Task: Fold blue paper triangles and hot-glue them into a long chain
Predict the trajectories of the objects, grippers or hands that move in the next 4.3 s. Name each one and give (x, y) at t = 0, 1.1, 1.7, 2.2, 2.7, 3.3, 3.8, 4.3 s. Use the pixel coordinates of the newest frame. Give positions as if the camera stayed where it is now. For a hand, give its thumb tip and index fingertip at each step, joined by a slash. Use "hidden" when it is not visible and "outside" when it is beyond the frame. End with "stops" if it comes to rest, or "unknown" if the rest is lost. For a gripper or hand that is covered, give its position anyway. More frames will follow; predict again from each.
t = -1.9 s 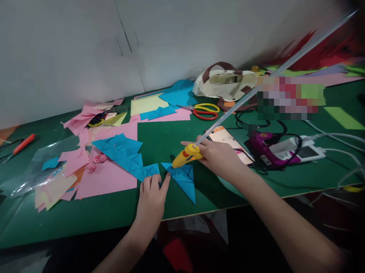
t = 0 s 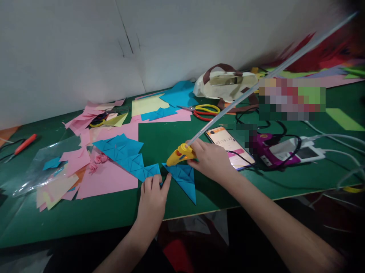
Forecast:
yellow hot glue gun: (181, 154) (183, 136) stops
folded blue paper triangle: (185, 178) (185, 178) (183, 178) (173, 188) (180, 179) (177, 158) (172, 164) (169, 165)
left hand: (157, 186)/(169, 175) (155, 187)/(169, 175) (156, 186)/(169, 174) (158, 183)/(165, 181) (160, 179)/(162, 179) (149, 174)/(155, 175) (153, 172)/(156, 175) (158, 173)/(159, 176)
right hand: (191, 156)/(187, 147) (190, 142)/(191, 136) (183, 160)/(186, 165) (177, 177)/(179, 177) (179, 173)/(183, 176) (183, 161)/(180, 161) (175, 168)/(169, 168) (172, 170)/(165, 172)

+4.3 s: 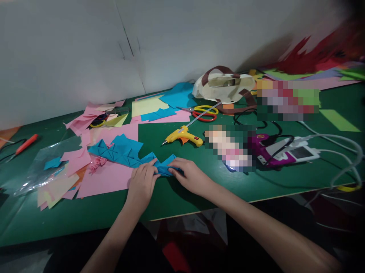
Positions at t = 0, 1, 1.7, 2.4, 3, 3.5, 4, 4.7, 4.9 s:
chain of blue paper triangles: (130, 159) (131, 159) (131, 161) (133, 164) (128, 174) (129, 175) (130, 178) (148, 175) (147, 178)
folded blue paper triangle: (168, 165) (167, 164) (166, 167) (171, 164) (174, 163) (174, 163) (174, 165) (195, 178) (198, 182)
left hand: (157, 173)/(158, 175) (156, 173)/(160, 174) (156, 171)/(158, 172) (162, 176)/(166, 177) (164, 177)/(167, 180) (164, 178)/(170, 179) (164, 179)/(169, 180) (164, 181)/(169, 175) (165, 181)/(169, 172)
right hand: (170, 169)/(164, 172) (169, 170)/(166, 175) (169, 174)/(165, 179) (170, 178)/(171, 178) (172, 178)/(173, 181) (173, 178)/(174, 181) (172, 179)/(175, 183) (189, 142)/(190, 136) (188, 141)/(190, 133)

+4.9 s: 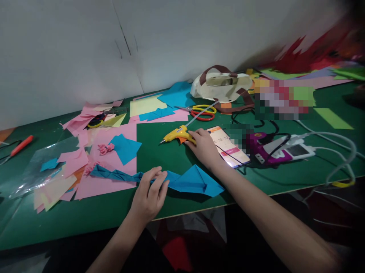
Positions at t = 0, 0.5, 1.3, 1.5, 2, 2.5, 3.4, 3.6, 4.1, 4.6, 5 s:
yellow hot glue gun: (179, 135) (178, 132) (200, 124) (210, 121) (198, 140) (183, 151) (180, 154) stops
chain of blue paper triangles: (146, 178) (148, 190) (144, 189) (133, 190) (127, 192) (126, 194) stops
folded blue paper triangle: (197, 181) (198, 203) (191, 188) (178, 161) (167, 153) (170, 150) (166, 159) stops
left hand: (164, 181)/(169, 172) (149, 200)/(162, 186) (158, 189)/(164, 181) (157, 175)/(155, 171) (157, 173)/(152, 165) (155, 169)/(153, 160) stops
right hand: (186, 141)/(188, 133) (188, 139)/(188, 133) (199, 135)/(204, 138) (206, 138)/(209, 137) (197, 155)/(198, 153) (185, 159)/(188, 154) (187, 159)/(190, 156) (188, 159)/(189, 156) (187, 156)/(188, 151) stops

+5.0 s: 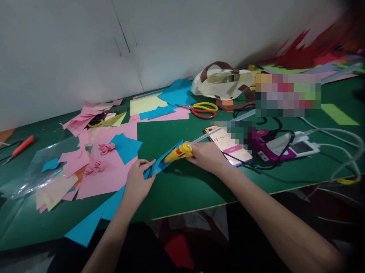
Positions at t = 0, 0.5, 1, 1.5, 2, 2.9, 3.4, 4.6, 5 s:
yellow hot glue gun: (180, 152) (186, 149) (189, 127) (181, 135) stops
chain of blue paper triangles: (125, 194) (124, 194) (125, 192) (126, 193) (125, 192) (125, 190) (126, 190) (129, 179) (122, 185)
folded blue paper triangle: (165, 157) (167, 157) (174, 159) (180, 169) (175, 175) (176, 178) (176, 180) (177, 163) (175, 173)
left hand: (155, 170)/(156, 161) (156, 169)/(156, 161) (158, 176)/(158, 166) (156, 179)/(160, 176) (154, 183)/(162, 177) (160, 179)/(165, 180) (164, 177)/(167, 181) (190, 206)/(177, 169) (192, 213)/(176, 172)
right hand: (187, 155)/(186, 149) (189, 155)/(191, 150) (191, 136)/(204, 130) (182, 154)/(178, 151) (174, 173)/(175, 174) (171, 177)/(169, 177) (171, 179)/(170, 178) (188, 142)/(188, 137) (172, 118)/(171, 114)

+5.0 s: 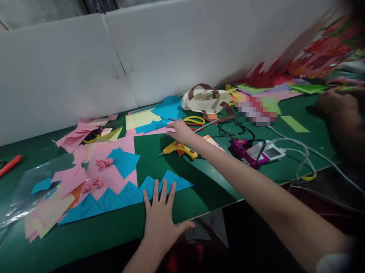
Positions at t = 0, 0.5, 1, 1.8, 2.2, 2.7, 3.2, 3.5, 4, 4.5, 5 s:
chain of blue paper triangles: (127, 196) (127, 196) (117, 203) (120, 202) (117, 190) (125, 182) (125, 181) (125, 181) (125, 180) (121, 176) (123, 178)
folded blue paper triangle: (173, 182) (173, 182) (168, 189) (154, 183) (156, 184) stops
folded blue paper triangle: (156, 126) (146, 129) (165, 160) (173, 179) (174, 179) (172, 181) (172, 182) stops
left hand: (193, 222)/(175, 183) (183, 218)/(176, 188) (167, 195)/(167, 186) (160, 197)/(169, 194) (167, 198)/(175, 193) (171, 204)/(174, 194) (182, 207)/(176, 195) (183, 206)/(176, 195) (187, 216)/(176, 197) (183, 216)/(178, 201) (183, 217)/(177, 203)
right hand: (167, 132)/(166, 129) (150, 129)/(151, 124) (168, 165)/(168, 153) (175, 184)/(173, 181) (173, 184)/(171, 182) (173, 185)/(171, 183) (172, 186)/(170, 185) stops

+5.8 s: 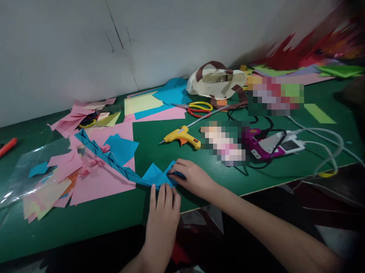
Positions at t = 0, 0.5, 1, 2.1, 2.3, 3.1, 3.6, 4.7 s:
yellow hot glue gun: (181, 136) (181, 136) (181, 136) (180, 132) (181, 142) (176, 165) (174, 168) (185, 164)
chain of blue paper triangles: (120, 168) (119, 158) (121, 166) (124, 172) (123, 172) (121, 172) (123, 168) (122, 172)
folded blue paper triangle: (169, 172) (169, 172) (169, 172) (177, 175) stops
right hand: (170, 175)/(170, 176) (171, 176)/(169, 177) (170, 176)/(169, 176) (192, 141)/(192, 135) (191, 151)/(193, 142) (179, 169)/(178, 158) (180, 168)/(174, 161) (192, 162)/(178, 153)

